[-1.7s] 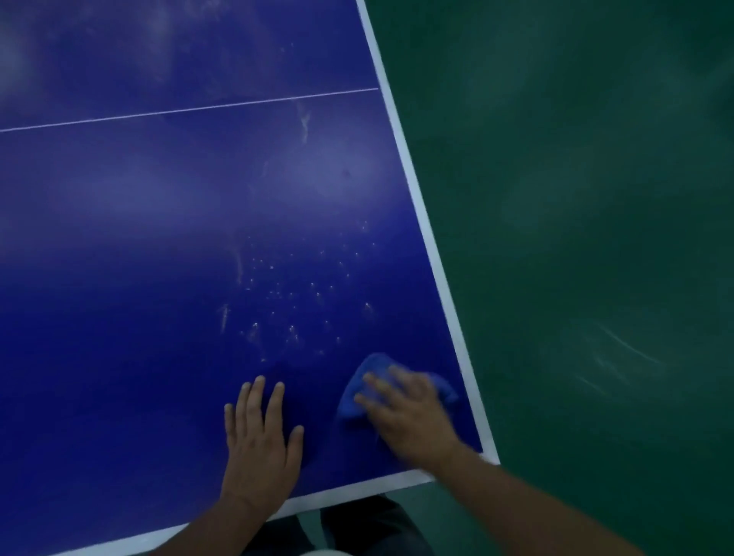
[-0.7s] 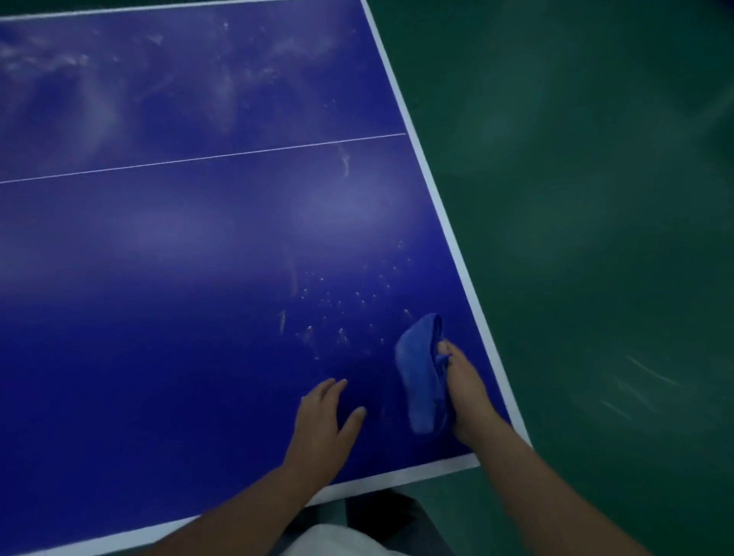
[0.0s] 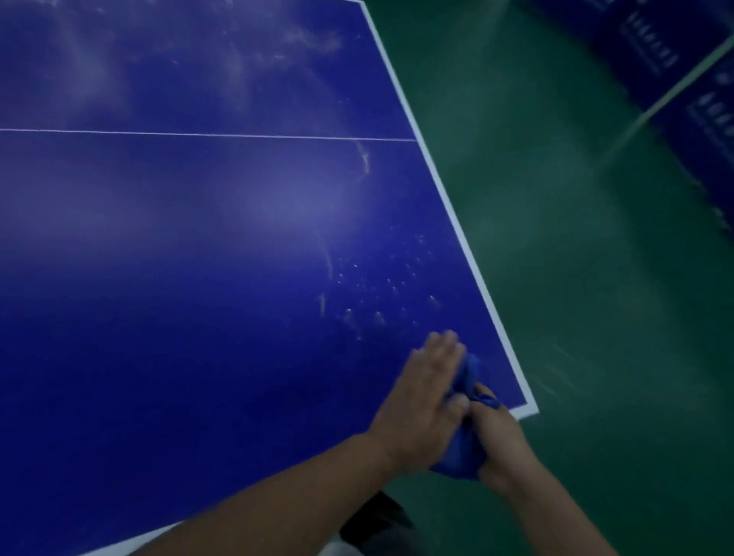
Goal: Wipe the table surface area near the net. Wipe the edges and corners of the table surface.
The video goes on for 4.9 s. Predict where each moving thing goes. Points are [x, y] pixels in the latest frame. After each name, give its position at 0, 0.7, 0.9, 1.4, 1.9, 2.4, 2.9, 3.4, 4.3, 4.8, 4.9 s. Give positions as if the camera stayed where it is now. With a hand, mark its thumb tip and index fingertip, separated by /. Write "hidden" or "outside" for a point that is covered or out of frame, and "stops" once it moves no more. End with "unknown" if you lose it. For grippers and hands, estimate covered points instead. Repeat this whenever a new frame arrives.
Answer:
blue cleaning cloth: [462, 418] outside outside outside outside [442, 404] [277, 415] [317, 309] [394, 326] [432, 322] [469, 286]
left hand: [462, 387]/[455, 345] outside/[586, 499] outside outside/[577, 528] outside/[519, 497] [323, 464]/[322, 427] [199, 391]/[180, 369] [225, 356]/[170, 317] [226, 364]/[184, 323] [353, 385]/[330, 357] [374, 383]/[352, 355]
right hand: [456, 412]/[447, 388] outside outside outside [548, 541]/[546, 522] [420, 404]/[432, 385] [214, 434]/[219, 409] [288, 300]/[303, 282] [371, 319]/[373, 301] [407, 324]/[405, 306] [448, 283]/[447, 273]

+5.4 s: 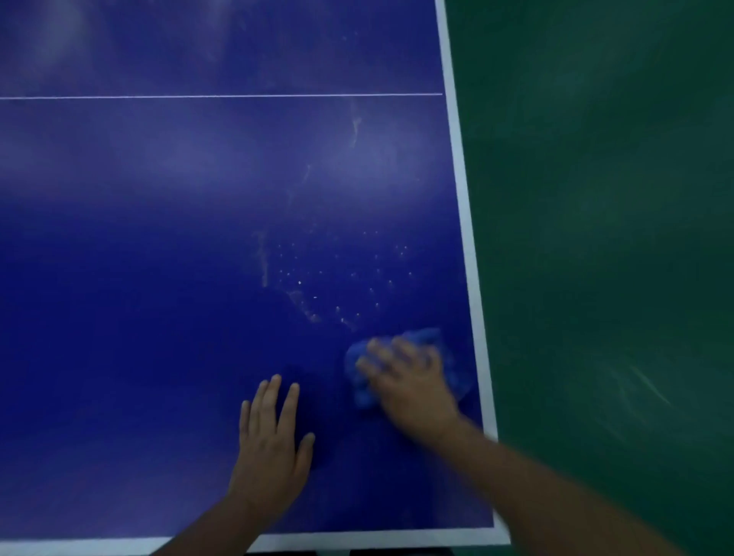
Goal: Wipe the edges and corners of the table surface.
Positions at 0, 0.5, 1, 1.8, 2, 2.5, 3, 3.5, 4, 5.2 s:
blue cleaning cloth: [404, 367] [306, 413] [269, 372] [250, 154] [204, 202] [246, 163] [300, 122] [212, 139] [186, 246] [282, 282]
left hand: [309, 428]/[291, 389] [231, 378]/[218, 350] [177, 305]/[174, 269] [142, 274]/[109, 197] [141, 275]/[111, 200] [142, 273]/[108, 198] [142, 270]/[109, 196] [143, 271]/[112, 198] [140, 273]/[102, 195] [218, 325]/[221, 293]
right hand: [381, 385]/[364, 357] [268, 454]/[249, 425] [237, 384]/[231, 353] [223, 147]/[228, 131] [179, 201]/[185, 179] [220, 153]/[233, 140] [279, 106]/[292, 96] [181, 130]/[195, 112] [148, 264]/[149, 245] [249, 285]/[252, 259]

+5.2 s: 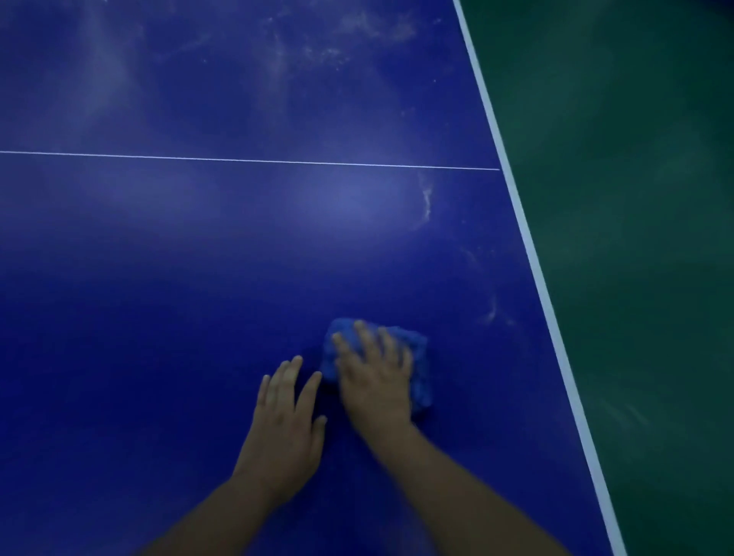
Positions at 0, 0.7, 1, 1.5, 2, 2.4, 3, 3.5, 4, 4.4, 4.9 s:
blue cleaning cloth: [378, 362] [505, 349] [458, 318] [478, 433] outside outside [531, 423] [603, 465] [540, 331] [570, 430] [504, 353]
left hand: [318, 417]/[312, 377] [384, 489]/[358, 455] [431, 526]/[392, 499] outside outside outside outside outside outside [653, 547]/[613, 544] outside
right hand: [343, 366]/[342, 337] [478, 361]/[467, 335] [427, 325]/[414, 300] [467, 476]/[439, 457] outside outside [523, 456]/[490, 436] [620, 470]/[606, 503] [535, 358]/[507, 348] [591, 475]/[552, 471] [497, 388]/[464, 364]

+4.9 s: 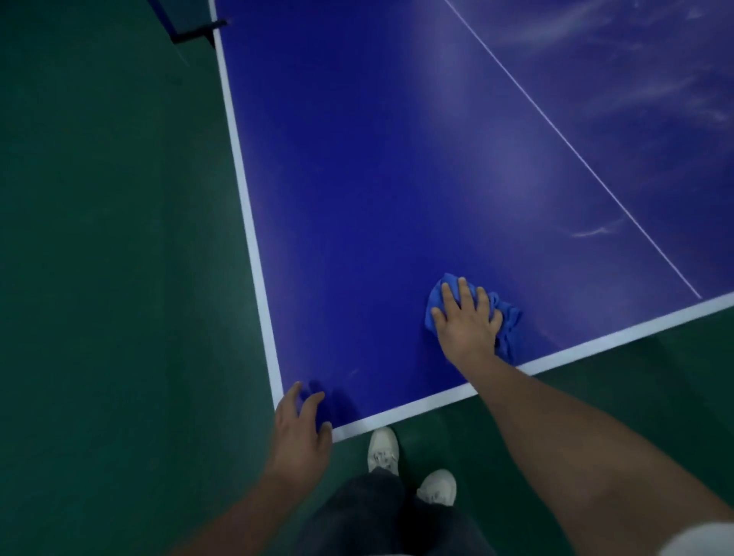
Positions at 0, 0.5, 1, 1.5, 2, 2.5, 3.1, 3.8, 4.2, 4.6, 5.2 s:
blue cleaning cloth: [470, 316] [371, 380] [432, 342] [341, 402] [314, 397] [379, 366] [438, 353] [517, 324] [559, 261] [487, 238] [553, 205]
left hand: [323, 418]/[316, 390] [260, 396]/[252, 375] [278, 386]/[276, 362] [247, 417]/[245, 396] [255, 412]/[257, 388] [339, 398]/[328, 370] [357, 385]/[350, 365] [453, 341]/[434, 324] [440, 322]/[424, 298] [443, 265]/[427, 254] [485, 234]/[469, 218]
right hand: [436, 309]/[447, 285] [366, 354]/[357, 338] [413, 337]/[426, 309] [326, 427]/[320, 406] [298, 424]/[286, 402] [358, 372]/[354, 344] [412, 352]/[417, 342] [494, 331]/[485, 319] [542, 270]/[532, 254] [469, 248]/[461, 230] [536, 206]/[535, 190]

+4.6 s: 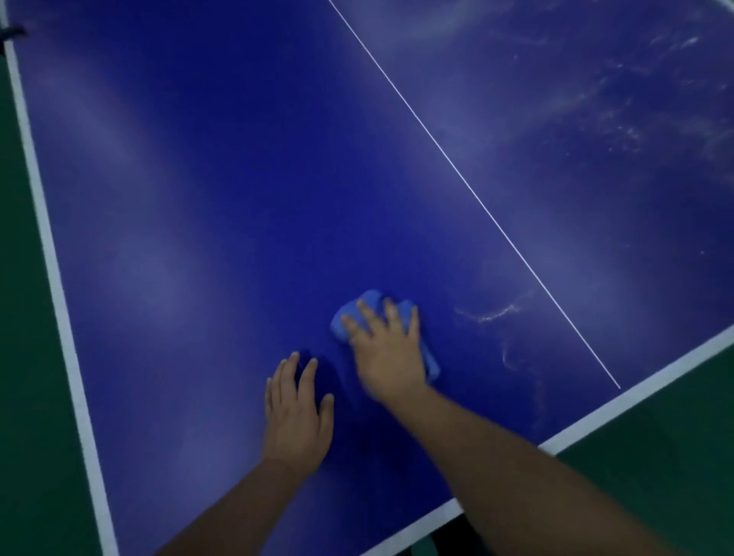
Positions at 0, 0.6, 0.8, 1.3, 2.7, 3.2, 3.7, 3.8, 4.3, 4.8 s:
blue cleaning cloth: [383, 331] [457, 276] [524, 287] [578, 324] [639, 371] [551, 390] [543, 400] [598, 369] [580, 380] [588, 338]
left hand: [324, 394]/[311, 365] [379, 329]/[362, 301] [385, 331]/[363, 300] [388, 327]/[363, 289] [417, 410]/[408, 376] [400, 431]/[402, 394] [464, 436]/[456, 395] [493, 418]/[477, 381] [568, 424]/[527, 388] [550, 402]/[506, 371]
right hand: [362, 351]/[353, 323] [437, 280]/[436, 254] [506, 281]/[513, 252] [562, 316]/[571, 283] [633, 367]/[624, 333] [544, 429]/[526, 385] [536, 445]/[510, 418] [590, 401]/[553, 366] [598, 435]/[558, 415] [585, 377]/[553, 359]

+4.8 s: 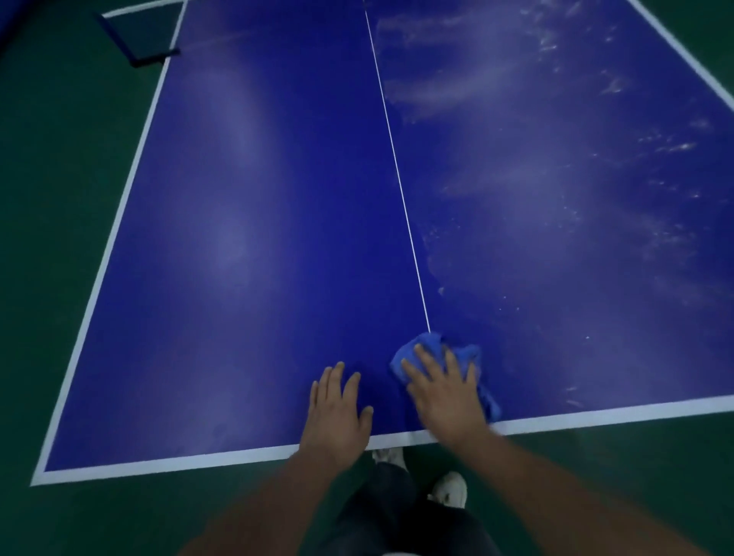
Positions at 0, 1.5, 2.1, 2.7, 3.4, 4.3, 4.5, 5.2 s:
blue cleaning cloth: [443, 371] [494, 258] [475, 251] [435, 229] [392, 205] [471, 185] [496, 178] [442, 177]
left hand: [368, 400]/[353, 367] [381, 329]/[370, 257] [381, 329]/[370, 258] [380, 309]/[362, 247] [367, 248]/[342, 192] stops
right hand: [419, 399]/[411, 380] [477, 255]/[485, 242] [463, 251]/[464, 232] [423, 232]/[421, 215] [376, 212]/[374, 202] [458, 189]/[462, 178] [481, 183]/[484, 170] [427, 173]/[426, 159]

